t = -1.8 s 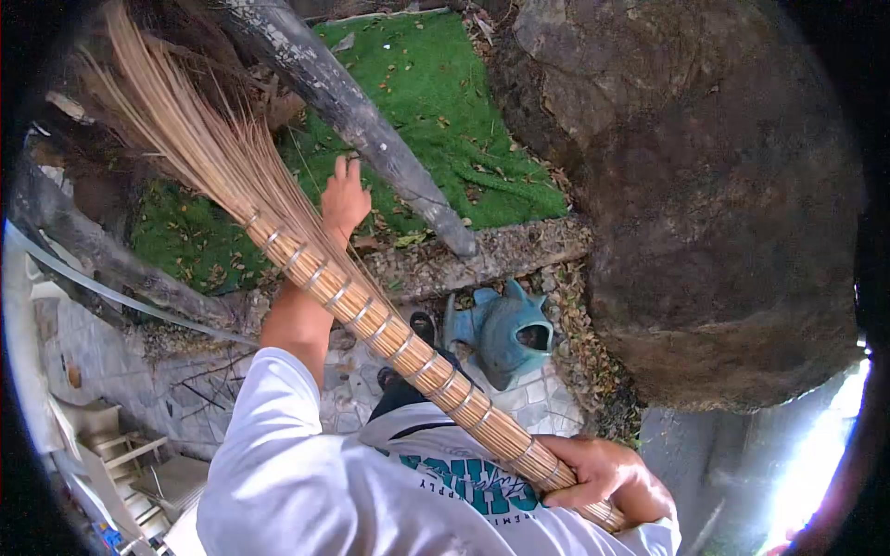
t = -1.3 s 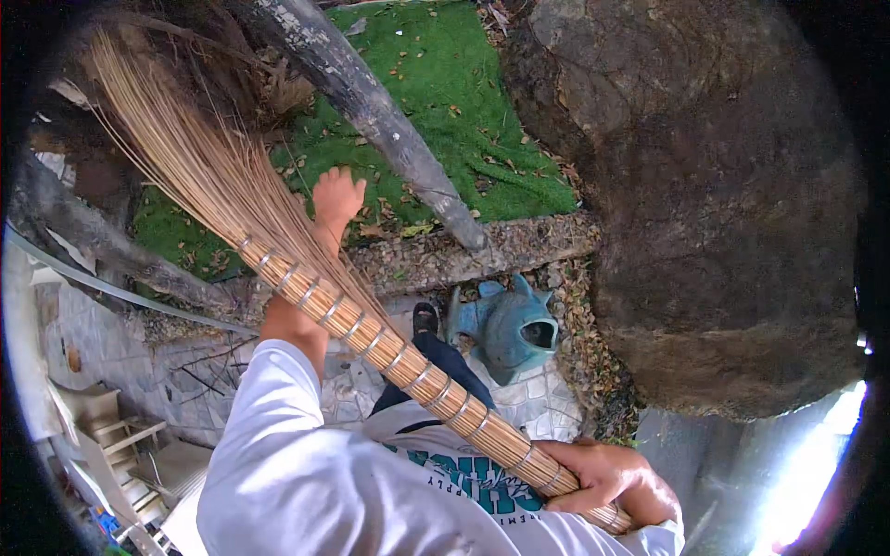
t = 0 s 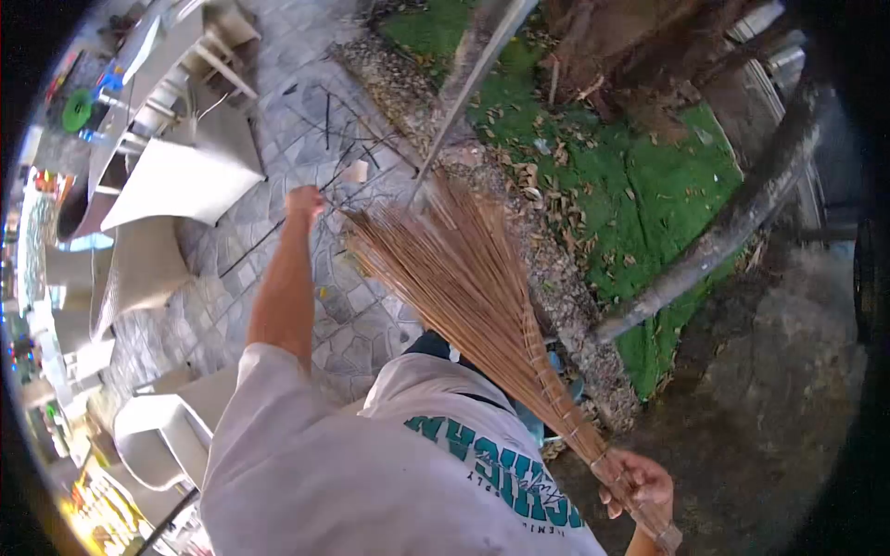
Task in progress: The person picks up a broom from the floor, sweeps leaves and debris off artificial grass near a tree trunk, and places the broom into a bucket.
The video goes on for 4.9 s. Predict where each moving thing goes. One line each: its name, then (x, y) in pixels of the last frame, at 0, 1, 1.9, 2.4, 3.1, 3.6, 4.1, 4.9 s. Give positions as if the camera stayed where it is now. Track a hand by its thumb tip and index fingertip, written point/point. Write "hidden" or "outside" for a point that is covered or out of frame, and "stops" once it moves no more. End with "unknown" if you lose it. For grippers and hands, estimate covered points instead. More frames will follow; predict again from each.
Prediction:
straw stick broom: (508, 347) (599, 298) (616, 268) (620, 286) (618, 304) (604, 268) (595, 225) (615, 208)
left hand: (314, 191)/(317, 200) (313, 247)/(314, 249) (404, 297)/(406, 296) (405, 303)/(403, 303) (396, 304)/(402, 306) (397, 309)/(398, 308) (406, 330)/(405, 330) (430, 326)/(424, 328)
right hand: (642, 489)/(606, 459) (596, 408)/(600, 401) (632, 359)/(640, 341) (638, 384)/(648, 356) (619, 388)/(632, 361) (609, 349)/(617, 329) (640, 321)/(642, 288) (617, 263)/(620, 257)

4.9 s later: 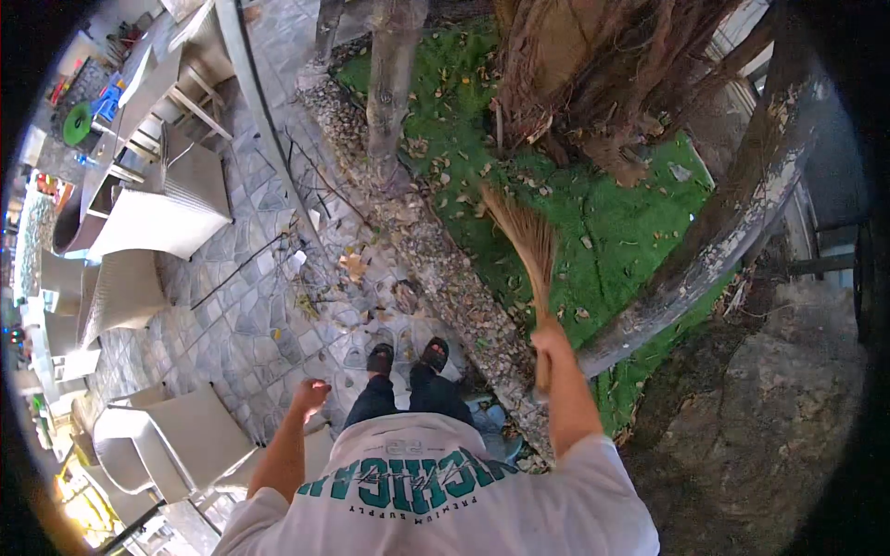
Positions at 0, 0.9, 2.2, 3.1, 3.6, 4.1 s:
straw stick broom: (537, 271) (489, 284) (480, 265) (535, 343) (517, 368) (515, 364)
left hand: (328, 386)/(326, 386) (329, 398)/(331, 397) (336, 387)/(332, 384) (346, 360)/(344, 362) (354, 371)/(350, 372) (348, 376)/(346, 376)
right hand: (532, 333)/(541, 325) (514, 333)/(514, 320) (491, 319)/(498, 308) (535, 435)/(540, 416) (526, 457)/(529, 438) (531, 454)/(531, 434)

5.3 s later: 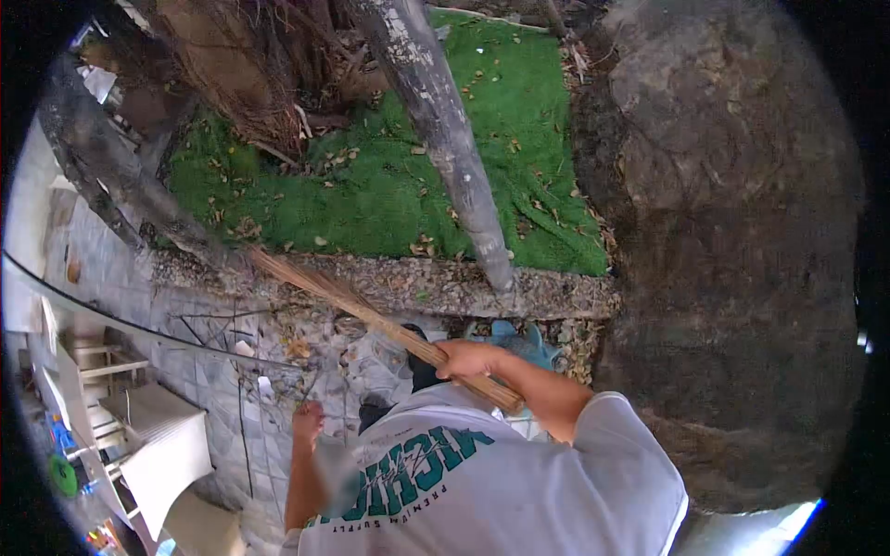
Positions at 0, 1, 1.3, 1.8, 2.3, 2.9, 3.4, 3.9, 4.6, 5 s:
straw stick broom: (382, 324) (391, 431) (405, 436) (314, 467) (185, 462) (125, 359) (167, 263) (135, 269) (135, 286) (138, 294)
left hand: (317, 408)/(318, 406) (301, 484)/(306, 485) (312, 471)/(315, 471) (298, 497)/(302, 494) (249, 515)/(252, 513) (189, 486)/(190, 482) (153, 449)/(154, 448) (137, 400)/(142, 402) (147, 420)/(150, 421) (129, 406)/(133, 407)
right hand: (441, 372)/(431, 352) (430, 464)/(441, 458) (443, 464)/(449, 451) (360, 480)/(367, 471) (208, 480)/(214, 476) (141, 392)/(142, 377) (166, 296)/(177, 281) (141, 322)/(148, 298) (142, 331)/(150, 306) (146, 327)/(151, 309)

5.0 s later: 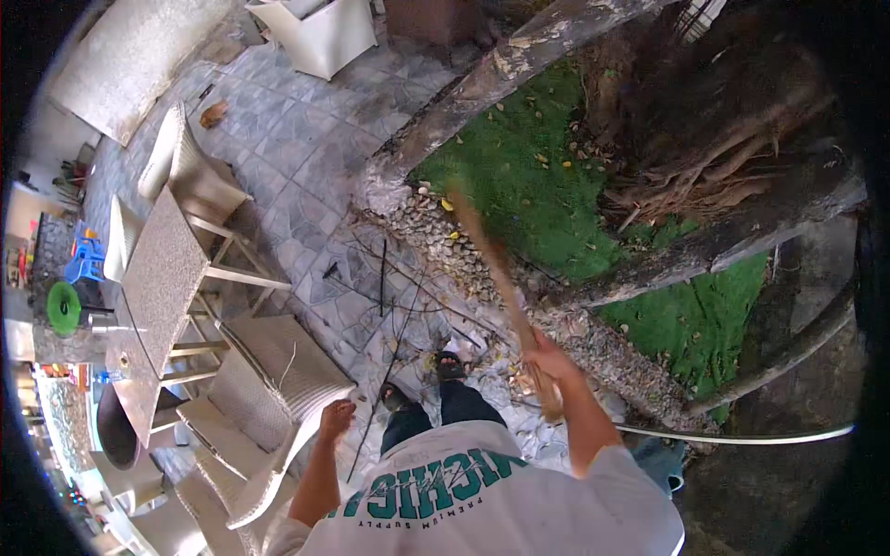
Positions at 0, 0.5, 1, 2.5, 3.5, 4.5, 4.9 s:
straw stick broom: (508, 295) (520, 265) (499, 262) (265, 227) (455, 83) (435, 28) (410, 38)
left hand: (353, 406)/(353, 404) (353, 440)/(355, 444) (355, 436)/(358, 436) (260, 310)/(262, 309) (220, 203)/(222, 203) (266, 63)/(267, 66) (320, 58)/(319, 63)
right hand: (525, 354)/(527, 329) (526, 312)/(531, 282) (502, 317)/(512, 283) (274, 251)/(288, 243) (430, 98)/(447, 95) (405, 38)/(425, 40) (390, 53)/(410, 54)

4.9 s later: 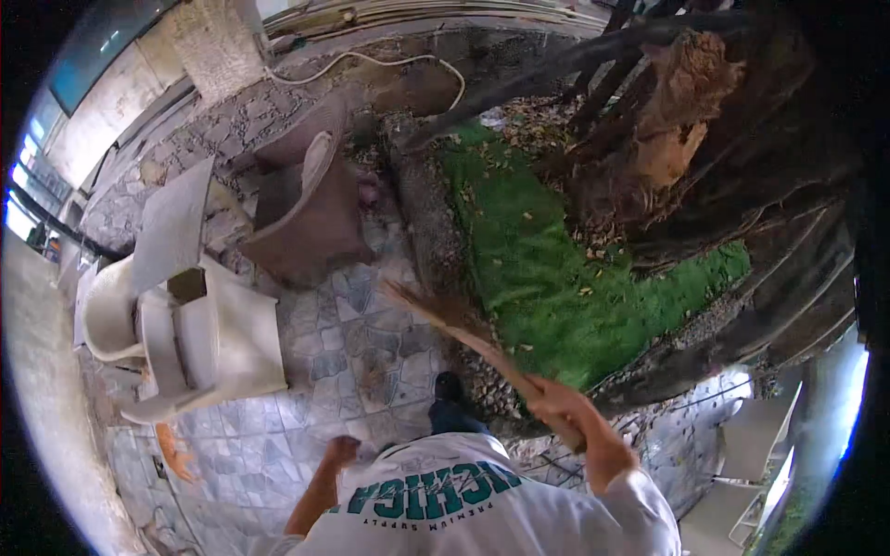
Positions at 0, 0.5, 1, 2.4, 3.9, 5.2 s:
straw stick broom: (487, 350) (539, 253) (475, 233) (462, 255) (547, 360) (409, 406)
left hand: (350, 438)/(356, 442) (352, 399)/(354, 391) (326, 308)/(322, 312) (321, 327)/(322, 322) (395, 308)/(391, 310) (291, 350)/(288, 351)
right hand: (532, 404)/(530, 376) (528, 299)/(544, 284) (488, 282)/(502, 261) (479, 312)/(489, 290) (545, 444)/(558, 423) (387, 486)/(416, 464)

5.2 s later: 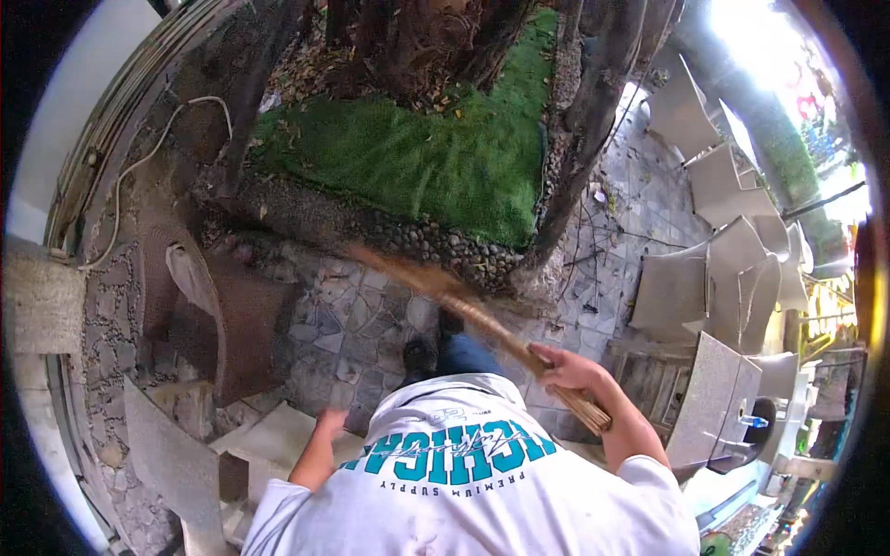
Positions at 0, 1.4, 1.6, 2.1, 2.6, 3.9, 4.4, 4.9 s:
straw stick broom: (477, 320) (581, 444) (587, 444) (646, 305) (626, 192) (666, 276) (606, 408) (550, 502)
left hand: (345, 411)/(344, 415) (473, 412)/(464, 409) (499, 404)/(490, 398) (480, 346)/(472, 344) (448, 366)/(448, 373) (527, 298)/(518, 300) (549, 297)/(543, 299) (582, 403)/(577, 400)
right hand: (542, 383)/(532, 347) (574, 471)/(572, 470) (579, 472)/(576, 469) (633, 364)/(641, 345) (620, 217)/(622, 207) (665, 319)/(660, 317) (591, 432)/(585, 433) (533, 506)/(525, 504)

